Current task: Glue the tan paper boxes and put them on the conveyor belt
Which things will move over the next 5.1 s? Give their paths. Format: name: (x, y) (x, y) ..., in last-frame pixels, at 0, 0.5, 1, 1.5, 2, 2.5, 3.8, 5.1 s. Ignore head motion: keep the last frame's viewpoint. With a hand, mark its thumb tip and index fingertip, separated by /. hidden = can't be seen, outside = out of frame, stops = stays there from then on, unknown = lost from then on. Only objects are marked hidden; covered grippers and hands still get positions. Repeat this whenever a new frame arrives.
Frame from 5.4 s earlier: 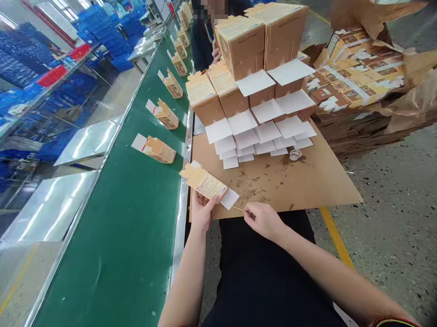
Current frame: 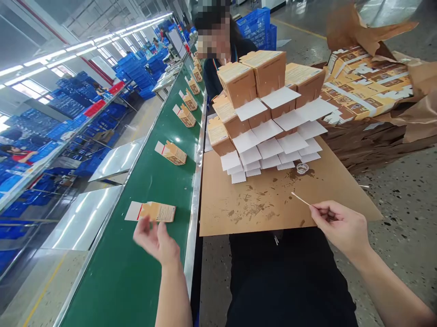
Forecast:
cotton glue swab: (302, 200) (310, 196) (311, 173) (313, 171) (313, 173) (257, 227) (282, 210) (311, 174)
tan paper box: (220, 136) (221, 135) (216, 188) (226, 197) (227, 198) (228, 198) (150, 222) (163, 160)
tan paper box: hidden hidden hidden hidden (216, 154) (216, 154) (216, 154) (199, 164)
left hand: (162, 217)/(143, 217) (218, 136)/(218, 135) (216, 193)/(213, 182) (235, 208)/(225, 197) (238, 211)/(227, 197) (240, 212)/(226, 198) (174, 218)/(151, 218) (197, 171)/(193, 168)
right hand: (310, 206)/(310, 212) (318, 202)/(318, 208) (316, 178)/(319, 182) (319, 176)/(321, 179) (316, 181)/(315, 185) (267, 231)/(269, 240) (292, 216)/(293, 223) (318, 181)/(321, 186)

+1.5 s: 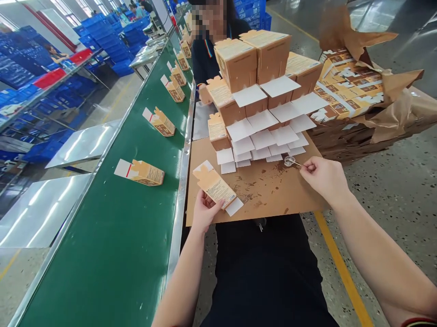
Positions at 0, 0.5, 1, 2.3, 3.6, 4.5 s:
cotton glue swab: (297, 164) (298, 165) (244, 216) (269, 199) (296, 167) (302, 167)
tan paper box: (216, 187) (218, 188) (219, 188) (131, 213) (148, 142) (148, 142)
tan paper box: hidden (206, 143) (206, 143) (206, 143) (187, 153) (187, 185)
left hand: (223, 199)/(214, 187) (227, 201)/(215, 188) (228, 202)/(215, 189) (157, 210)/(131, 210) (184, 161)/(179, 158) (185, 195)/(184, 179)
right hand: (302, 169)/(304, 172) (300, 173)/(299, 177) (253, 219)/(255, 228) (277, 205)/(278, 211) (301, 173)/(304, 177) (310, 175)/(309, 177)

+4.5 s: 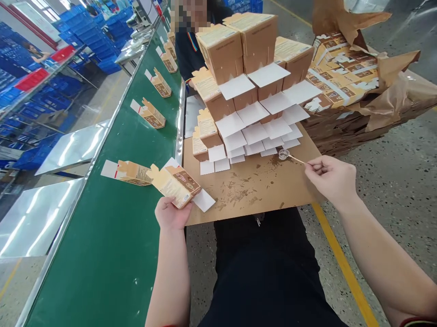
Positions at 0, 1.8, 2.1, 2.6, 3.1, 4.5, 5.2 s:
cotton glue swab: (298, 160) (274, 198) (276, 193) (282, 186) (281, 188) (241, 202) (269, 196)
tan paper box: (177, 185) (181, 197) (129, 204) (145, 114) stops
tan paper box: hidden (185, 152) (185, 152) (185, 152) (184, 154) (202, 188) (151, 204)
left hand: (179, 195)/(178, 178) (203, 199)/(177, 194) (155, 201)/(125, 204) (163, 165)/(160, 166) (183, 151)/(180, 152) (218, 195)/(202, 185) (180, 201)/(150, 204)
right hand: (305, 168)/(305, 170) (281, 204)/(281, 209) (283, 198)/(283, 203) (288, 192)/(290, 196) (290, 195)/(290, 199) (251, 206)/(251, 214) (275, 201)/(276, 208)

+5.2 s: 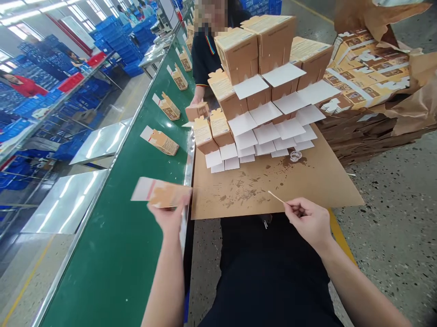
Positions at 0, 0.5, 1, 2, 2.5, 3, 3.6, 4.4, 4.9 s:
cotton glue swab: (277, 198) (295, 193) (301, 174) (246, 208) (267, 192) (278, 192) (274, 184) (312, 173) (303, 159)
tan paper box: (165, 194) (157, 128) stops
tan paper box: (203, 135) (203, 135) (206, 149) (212, 182) (225, 190) (185, 192) (144, 194) (147, 173) (147, 173)
tan paper box: hidden hidden hidden hidden hidden (201, 137) (201, 137) (202, 136) (192, 186)
left hand: (189, 197)/(162, 197) (150, 200)/(129, 205) unknown
right hand: (284, 204)/(284, 211) (301, 198)/(301, 205) (305, 179)/(307, 186) (254, 211)/(255, 219) (272, 198)/(274, 204) (284, 198)/(284, 204) (282, 189)/(283, 193) (320, 181)/(319, 183) (309, 165)/(310, 167)

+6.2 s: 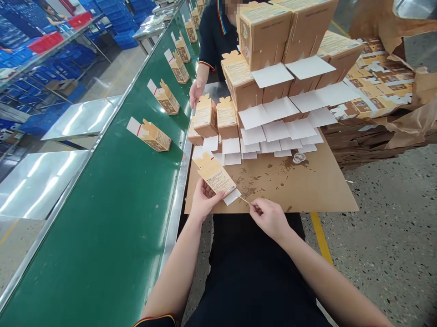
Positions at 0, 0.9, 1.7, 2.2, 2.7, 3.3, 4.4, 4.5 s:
cotton glue swab: (246, 201) (275, 194) (306, 174) (314, 162) (304, 161) (246, 206) (273, 190) (272, 188)
tan paper box: (216, 176) (148, 186) (158, 109) stops
tan paper box: (206, 118) (206, 118) (207, 120) (184, 158) (217, 182) (221, 179) (129, 183) (134, 183)
left hand: (226, 191)/(213, 178) (175, 191)/(149, 185) (197, 118)/(195, 126) (180, 169)/(180, 158) (223, 193)/(213, 179) (229, 192)/(215, 179) (157, 183)/(126, 186) (160, 184)/(129, 187)
right hand: (254, 206)/(253, 214) (282, 201)/(281, 207) (316, 183)/(310, 190) (325, 171)/(324, 176) (313, 165)/(312, 168) (254, 211)/(255, 220) (280, 197)/(280, 205) (281, 194)/(279, 201)

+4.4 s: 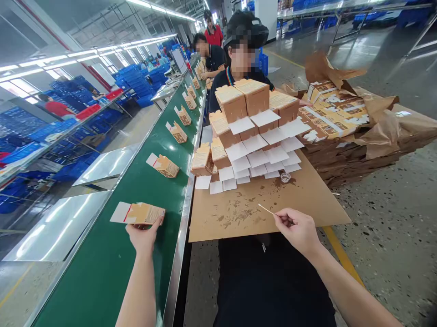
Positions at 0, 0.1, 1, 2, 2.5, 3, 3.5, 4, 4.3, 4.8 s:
cotton glue swab: (267, 210) (265, 208) (301, 194) (292, 178) (242, 229) (258, 216) (268, 215) (280, 207) (282, 203) (295, 183)
tan paper box: (143, 214) (146, 214) (171, 166) stops
tan paper box: (201, 160) (201, 160) (192, 165) (214, 205) (213, 202) (222, 208) (193, 212) (148, 209) stops
tan paper box: (220, 153) (220, 153) (220, 153) (220, 153) (220, 153) (220, 153) (220, 153) (220, 153) (220, 153) (199, 183)
left hand: (165, 214)/(138, 220) (167, 215)/(140, 221) (193, 168)/(192, 171) (222, 210)/(211, 200) (224, 210)/(209, 202) (237, 221)/(214, 212) (208, 218)/(182, 217) (152, 227)/(116, 241) (198, 176)/(190, 181) (208, 194)/(196, 183)
right hand: (274, 216)/(276, 224) (273, 212)/(274, 220) (309, 203)/(310, 208) (299, 181)/(300, 185) (250, 233)/(252, 241) (266, 222)/(266, 228) (275, 220)/(277, 227) (286, 212)/(288, 219) (288, 209)/(291, 215) (301, 190)/(303, 195)

